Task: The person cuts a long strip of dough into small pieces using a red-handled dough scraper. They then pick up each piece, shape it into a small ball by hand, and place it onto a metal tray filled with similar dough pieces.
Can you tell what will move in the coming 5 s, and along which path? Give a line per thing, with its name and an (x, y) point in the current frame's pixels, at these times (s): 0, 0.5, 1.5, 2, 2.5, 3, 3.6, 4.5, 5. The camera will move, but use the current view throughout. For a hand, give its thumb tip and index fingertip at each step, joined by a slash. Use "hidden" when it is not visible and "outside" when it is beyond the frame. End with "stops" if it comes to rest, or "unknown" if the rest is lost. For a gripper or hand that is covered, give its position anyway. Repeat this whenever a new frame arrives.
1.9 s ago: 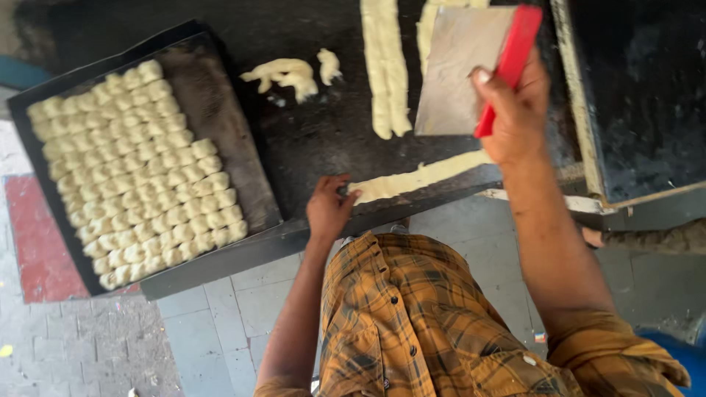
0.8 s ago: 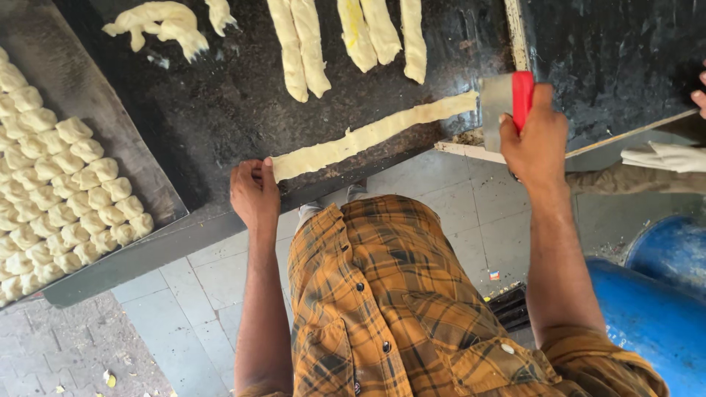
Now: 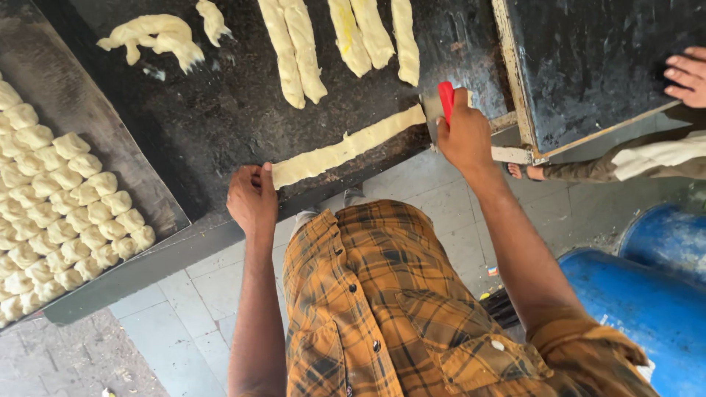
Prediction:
red-handled dough scraper: (440, 108) (409, 119) (361, 138) (331, 150) (319, 162) (300, 176) (325, 143) (185, 115) (185, 115)
long flat dough strip: (351, 147) (340, 153) (316, 158) (302, 159) (297, 162) (290, 161) hidden hidden hidden
small dough piece: hidden hidden hidden hidden hidden hidden (292, 176) (270, 200) (267, 200)
left hand: (268, 164)/(263, 176) (271, 165)/(265, 176) (268, 167)/(262, 174) (268, 167)/(261, 172) (272, 173)/(262, 170) (275, 173)/(267, 168) (296, 181)/(287, 173) (273, 199)/(254, 173) (263, 208)/(272, 185)
right hand: (439, 118)/(456, 99) (414, 130)/(427, 111) (378, 153)/(389, 130) (354, 163)/(365, 142) (343, 172)/(357, 152) (329, 184)/(341, 163) (342, 140)/(350, 110) (259, 194)/(250, 190) (265, 208)/(251, 174)

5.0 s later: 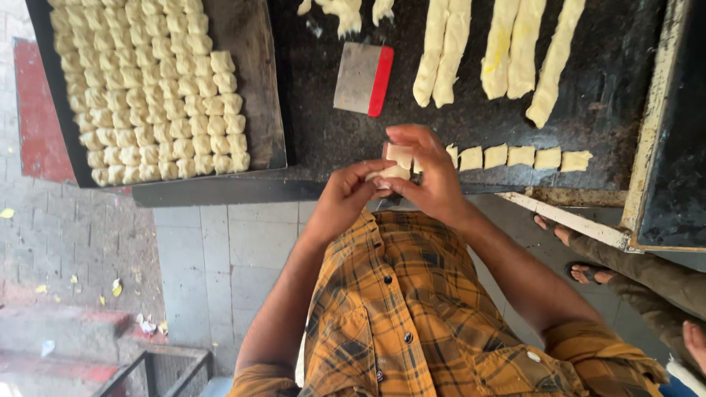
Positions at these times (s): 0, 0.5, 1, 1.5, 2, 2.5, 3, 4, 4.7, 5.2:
small dough piece: (388, 174) (361, 161) (360, 159) (360, 155) (371, 144) (375, 168) (362, 165) (224, 46) stops
small dough piece: (399, 156) (399, 156) (399, 156) (399, 156) hidden hidden hidden hidden (412, 159) (388, 165)
left hand: (380, 180)/(394, 163) (357, 173)/(346, 145) (361, 166)/(362, 137) (356, 157)/(358, 133) (371, 153)/(370, 115) (376, 170)/(373, 131) (353, 167)/(373, 156) (184, 155)/(202, 141) (329, 147)/(348, 141) (386, 165)/(394, 158)
right hand: (386, 180)/(389, 146) (370, 158)/(366, 151) (450, 106)/(444, 97) (435, 109)/(432, 102) (383, 155)/(378, 146) (382, 160)/(378, 150) (354, 178)/(354, 140) (222, 49)/(227, 35) (422, 167)/(422, 146) (402, 166)/(400, 148)

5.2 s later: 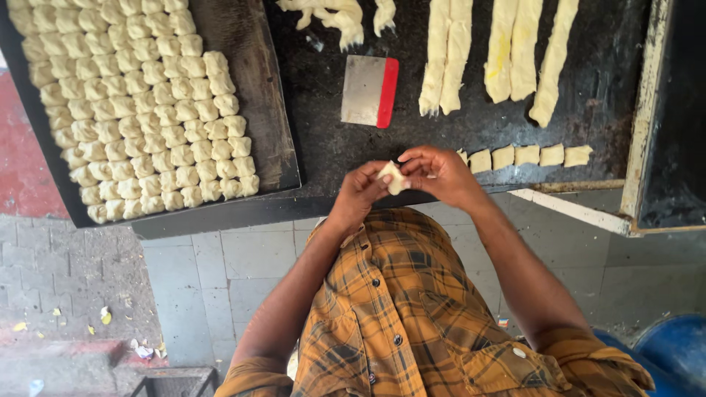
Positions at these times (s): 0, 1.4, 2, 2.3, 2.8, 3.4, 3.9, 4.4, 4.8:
small dough piece: (393, 178) (355, 158) (372, 181) (385, 192) (372, 188) (341, 192) (275, 145) (215, 46) (208, 44)
left hand: (389, 176)/(395, 168) (349, 158)/(359, 143) (365, 176)/(376, 161) (376, 193)/(389, 175) (372, 198)/(359, 174) (328, 187)/(350, 168) (197, 180)/(226, 147) (173, 193)/(202, 178) (224, 183)/(247, 171)
right hand: (406, 176)/(402, 160) (364, 163)/(358, 159) (374, 202)/(368, 181) (385, 195)/(394, 149) (378, 180)/(375, 172) (342, 185)/(341, 140) (286, 145)/(276, 129) (217, 46)/(216, 35) (283, 46)/(282, 28)

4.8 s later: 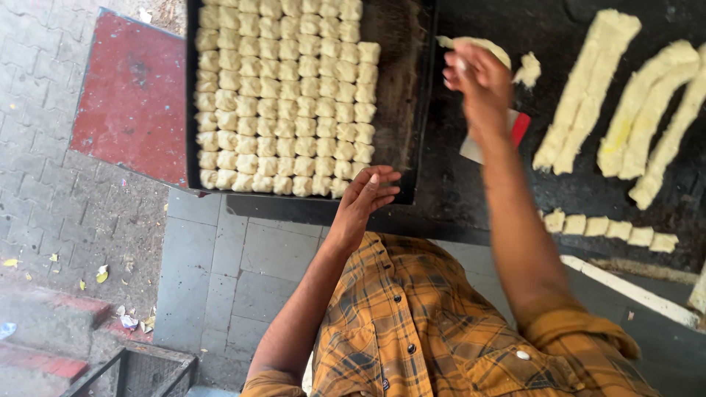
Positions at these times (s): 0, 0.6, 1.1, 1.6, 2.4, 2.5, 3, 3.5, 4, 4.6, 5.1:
small dough piece: hidden (542, 212) (538, 218) (495, 205) (507, 221) (503, 219) (514, 219) (512, 217) (499, 212) (471, 191) (380, 23)
left hand: (375, 175)/(390, 168) (511, 199)/(516, 198) (542, 219)/(548, 208) (503, 205)/(508, 193) (513, 225)/(515, 180) (509, 225)/(512, 181) (507, 212)/(517, 207) (533, 231)/(536, 214) (500, 217)/(511, 202) (479, 196)/(464, 152) (341, 163)/(334, 145)
right hand: (460, 64)/(460, 47) (546, 219)/(552, 212) (552, 222)/(558, 206) (571, 226)/(576, 218) (529, 225)/(533, 196) (512, 219)/(509, 202) (512, 232)/(526, 223) (527, 222)/(522, 207) (505, 245)/(513, 220) (502, 201)/(479, 168) (380, 26)/(379, 8)

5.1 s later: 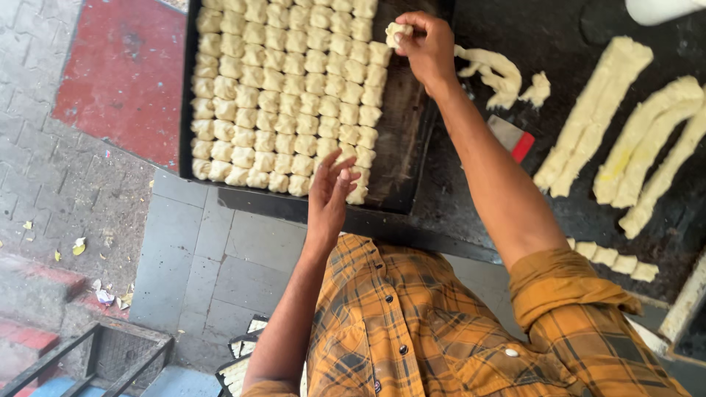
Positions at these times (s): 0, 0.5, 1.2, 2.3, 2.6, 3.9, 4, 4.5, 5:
small dough piece: hidden hidden (603, 265) (515, 237) (474, 229) (563, 269) (569, 284) (572, 284) (537, 261)
left hand: (346, 171)/(339, 151) (346, 184)/(351, 172) (536, 252)/(534, 240) (503, 236)/(508, 223) (465, 227)/(469, 217) (551, 269)/(556, 243) (559, 285)/(561, 243) (545, 270)/(559, 260) (541, 272)/(549, 255)
right hand: (397, 38)/(398, 20) (381, 15)/outside (596, 262)/(596, 246) (603, 194)/(611, 185) (570, 103)/(574, 95) (554, 284)/(569, 272) (571, 280)/(575, 264) (554, 297)/(570, 284) (549, 261)/(537, 243)

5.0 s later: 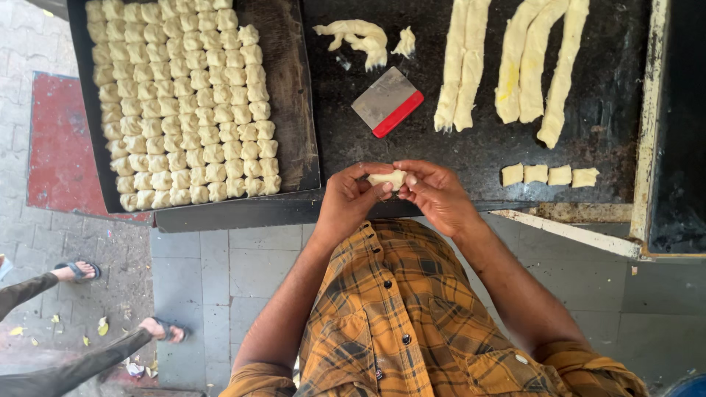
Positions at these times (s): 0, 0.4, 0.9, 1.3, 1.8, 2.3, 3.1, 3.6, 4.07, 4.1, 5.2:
small dough piece: (387, 179) (366, 175) (340, 178) (303, 140) (241, 21) stops
small dough piece: (512, 174) (512, 174) (512, 174) (512, 174) hidden hidden (490, 184) (377, 183) (347, 186) (346, 185) (384, 172)
left hand: (388, 186)/(392, 169) (363, 181)/(370, 164) (317, 170)/(340, 168) (236, 148)/(259, 128) (195, 161)/(211, 150) (258, 153)/(276, 146) (440, 194)/(445, 187) (376, 177)/(381, 170) (329, 174)/(343, 170) (328, 173)/(342, 169) (381, 176)/(392, 156)
right hand: (409, 178)/(399, 167) (365, 194)/(359, 182) (330, 168)/(325, 133) (293, 138)/(284, 125) (234, 19)/(233, 10) (378, 51)/(378, 39) (497, 186)/(507, 163) (439, 109)/(437, 102) (405, 50)/(401, 47) (405, 52)/(402, 49) (396, 173)/(392, 166)

